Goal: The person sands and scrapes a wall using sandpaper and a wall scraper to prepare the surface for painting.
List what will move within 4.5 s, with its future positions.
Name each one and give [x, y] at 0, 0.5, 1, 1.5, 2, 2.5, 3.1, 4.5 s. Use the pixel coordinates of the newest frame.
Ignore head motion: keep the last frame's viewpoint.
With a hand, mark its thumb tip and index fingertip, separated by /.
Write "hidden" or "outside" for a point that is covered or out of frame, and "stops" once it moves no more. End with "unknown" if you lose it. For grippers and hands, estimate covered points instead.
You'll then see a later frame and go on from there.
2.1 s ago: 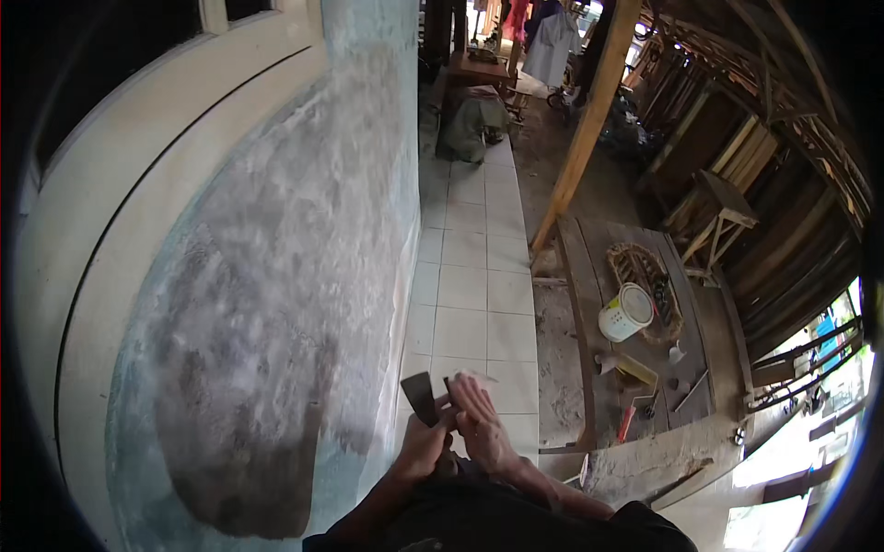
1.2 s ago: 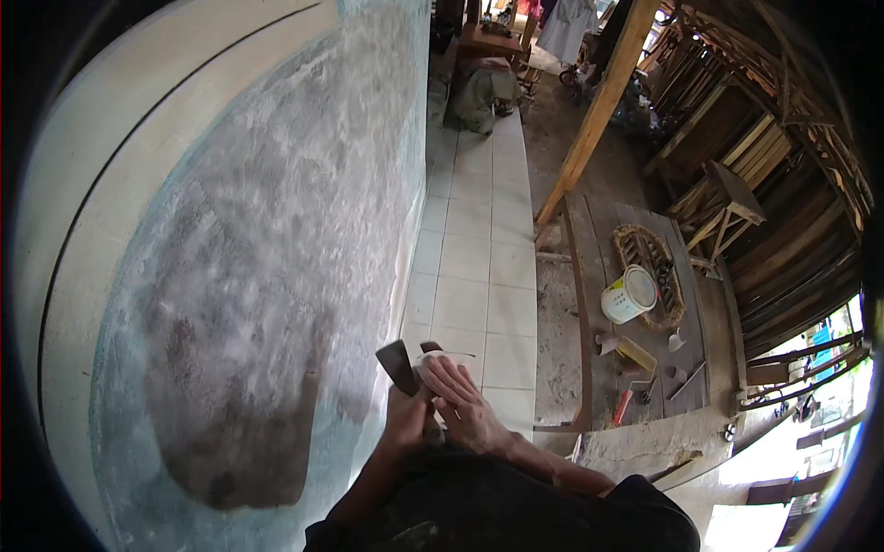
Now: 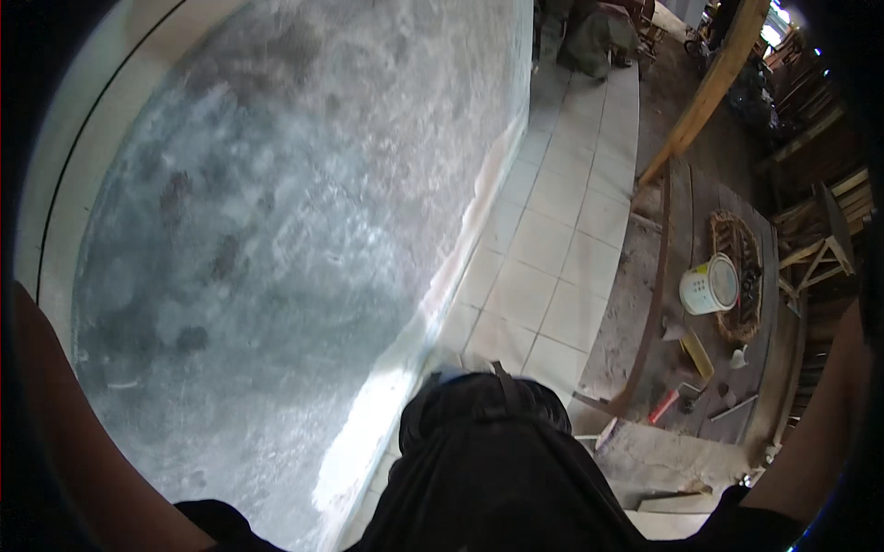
metal wall scraper: hidden hidden [390, 297] [436, 331] [439, 330] [455, 317] [449, 288] [472, 283]
reddish-brown sandpaper piece: hidden hidden [573, 320] [490, 303] [489, 300] [478, 321] [486, 318] [500, 313]
reddish-brown sandpaper piece: hidden hidden [430, 268] [461, 308] [462, 316] [468, 301] [476, 282] [495, 279]
left hand: [164, 361]/[128, 367] [223, 324]/[154, 305] [410, 305]/[400, 281] [464, 336]/[466, 320] [466, 343]/[468, 331] [468, 323]/[472, 318] [468, 303]/[478, 288] [484, 297]/[495, 283]
right hand: [735, 261]/[746, 238] [683, 309]/[703, 294] [582, 354]/[600, 324] [468, 338]/[476, 298] [470, 337]/[470, 298] [487, 319]/[474, 298] [512, 301]/[480, 284] [533, 303]/[502, 290]

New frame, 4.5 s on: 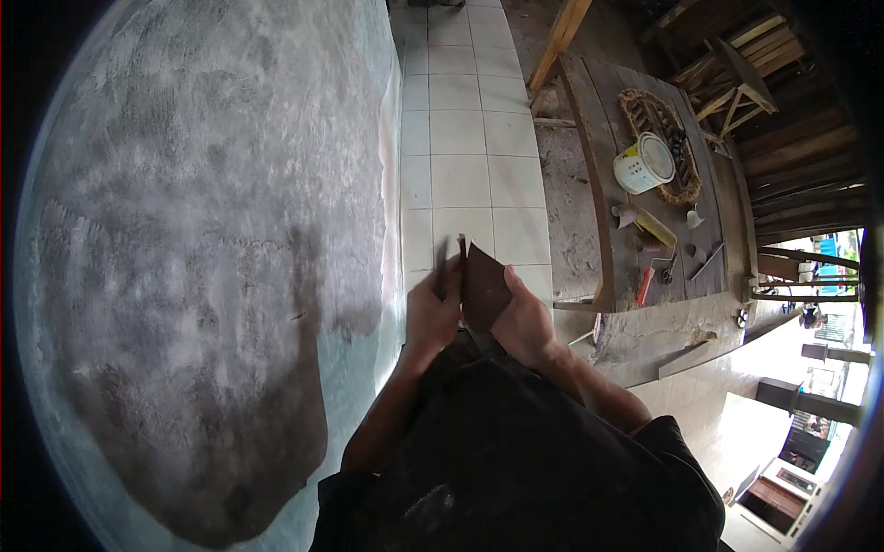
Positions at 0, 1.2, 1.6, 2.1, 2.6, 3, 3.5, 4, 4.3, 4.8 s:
metal wall scraper: [441, 269] [374, 267] [392, 277] [415, 359] [416, 379] [447, 352] [442, 356] stops
reddish-brown sandpaper piece: [483, 287] [500, 248] [479, 272] [481, 287] [410, 289] [384, 278] [378, 277] [383, 270] [382, 273] [392, 269]
reddish-brown sandpaper piece: [461, 255] [423, 276] [419, 279] [420, 357] hidden hidden hidden hidden hidden hidden
left hand: [460, 278]/[462, 258] [410, 273]/[417, 266] [428, 277]/[420, 281] [429, 359]/[418, 365] [439, 358]/[427, 352] [445, 359]/[436, 348] [441, 363]/[434, 352] stops
right hand: [512, 264]/[474, 263] [534, 221]/[494, 213] [487, 246]/[473, 246] [483, 270]/[472, 277] [400, 287]/[399, 293] [380, 281]/[380, 275] [375, 287]/[379, 275] [376, 280]/[388, 261] [372, 280]/[383, 264] [373, 266]/[386, 261]

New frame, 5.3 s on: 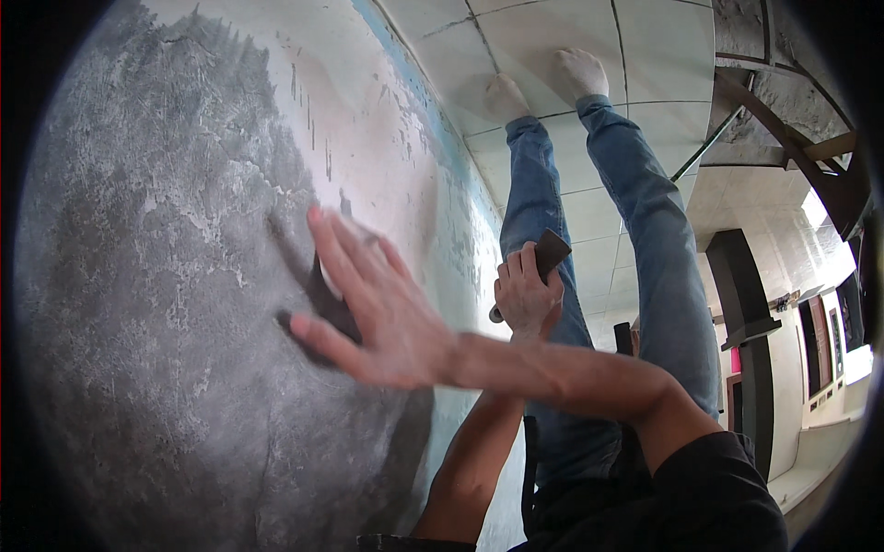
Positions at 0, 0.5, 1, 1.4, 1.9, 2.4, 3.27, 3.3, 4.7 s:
reddish-brown sandpaper piece: [352, 241] [365, 201] [368, 192] [371, 185] [355, 220] [369, 181] [363, 229] [364, 214] [349, 180]

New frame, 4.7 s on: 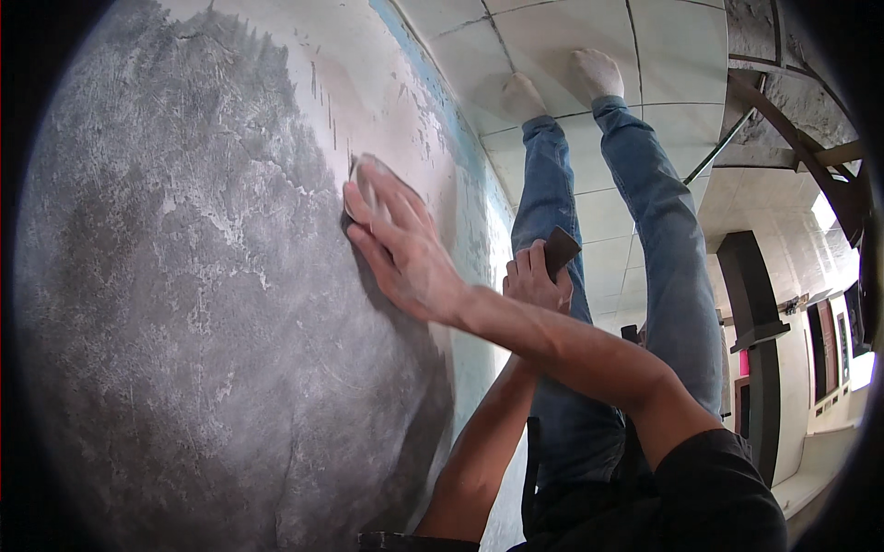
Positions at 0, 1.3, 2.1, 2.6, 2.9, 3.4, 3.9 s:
reddish-brown sandpaper piece: [366, 182] [364, 228] [380, 198] [358, 165] [354, 163] [350, 221] [348, 148]
right hand: [359, 227]/[348, 182] [341, 268]/[333, 216] [370, 231]/[361, 190] [347, 209]/[349, 165] [345, 202]/[349, 162] [339, 239]/[339, 191] [334, 195]/[333, 164]

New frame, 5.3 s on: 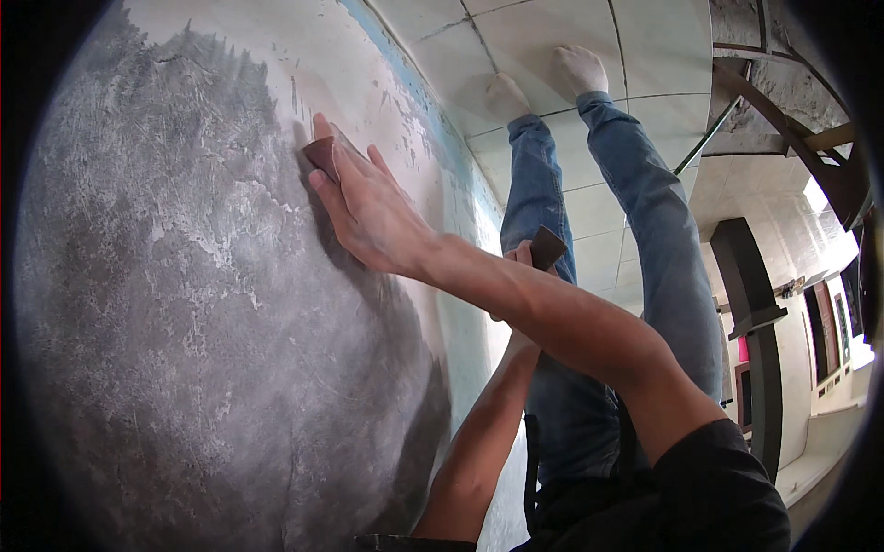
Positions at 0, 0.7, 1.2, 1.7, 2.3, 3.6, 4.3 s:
metal wall scraper: [546, 248] [527, 256] [496, 480] outside hidden hidden hidden
reddish-brown sandpaper piece: [327, 155] [520, 163] [705, 447] outside hidden hidden hidden
reddish-brown sandpaper piece: hidden hidden [570, 465] outside hidden hidden hidden
left hand: [545, 261]/[525, 243] [548, 255]/[521, 242] [577, 482]/[563, 459] outside unknown
right hand: [328, 192]/[328, 135] [547, 119]/[504, 132] [744, 458]/[696, 405] outside unknown

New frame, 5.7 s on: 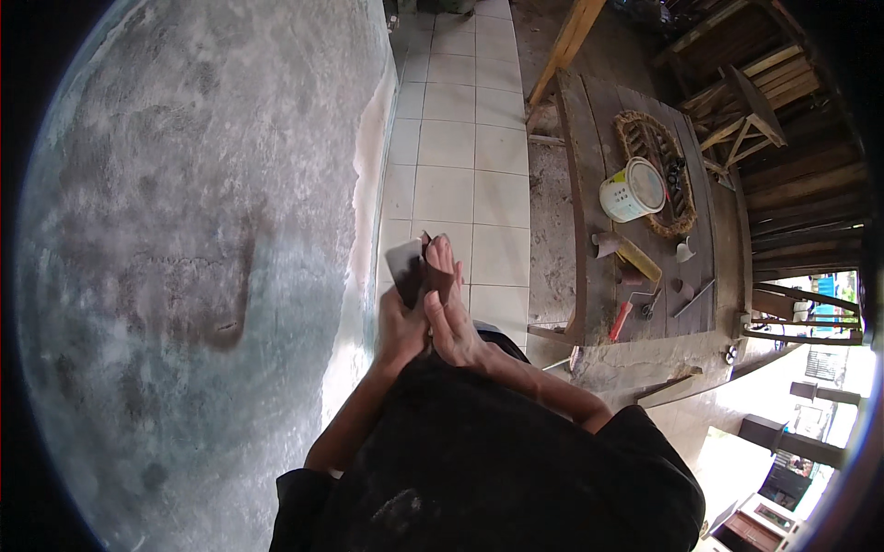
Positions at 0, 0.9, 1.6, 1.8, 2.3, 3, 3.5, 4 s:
metal wall scraper: [405, 272] [418, 278] [425, 291] [381, 281] [407, 289] [334, 258] [369, 346] [401, 351]
reddish-brown sandpaper piece: [437, 276] [455, 259] [451, 244] [448, 248] [433, 264] [413, 268] [421, 311] [361, 278]
reddish-brown sandpaper piece: [424, 248] [438, 258] [446, 284] [416, 277] [421, 287] [363, 266] [376, 347] hidden
left hand: [435, 289]/[440, 287] [442, 286]/[440, 289] [442, 299]/[440, 295] [412, 287]/[413, 285] [417, 295]/[416, 292] [356, 267]/[358, 270] [384, 353]/[367, 345] [404, 359]/[394, 349]
right hand: [440, 287]/[444, 244] [446, 274]/[445, 253] [461, 243]/[441, 262] [475, 226]/[442, 227] [435, 258]/[413, 247] [433, 247]/[411, 240] [435, 297]/[417, 299] [360, 277]/[353, 286]

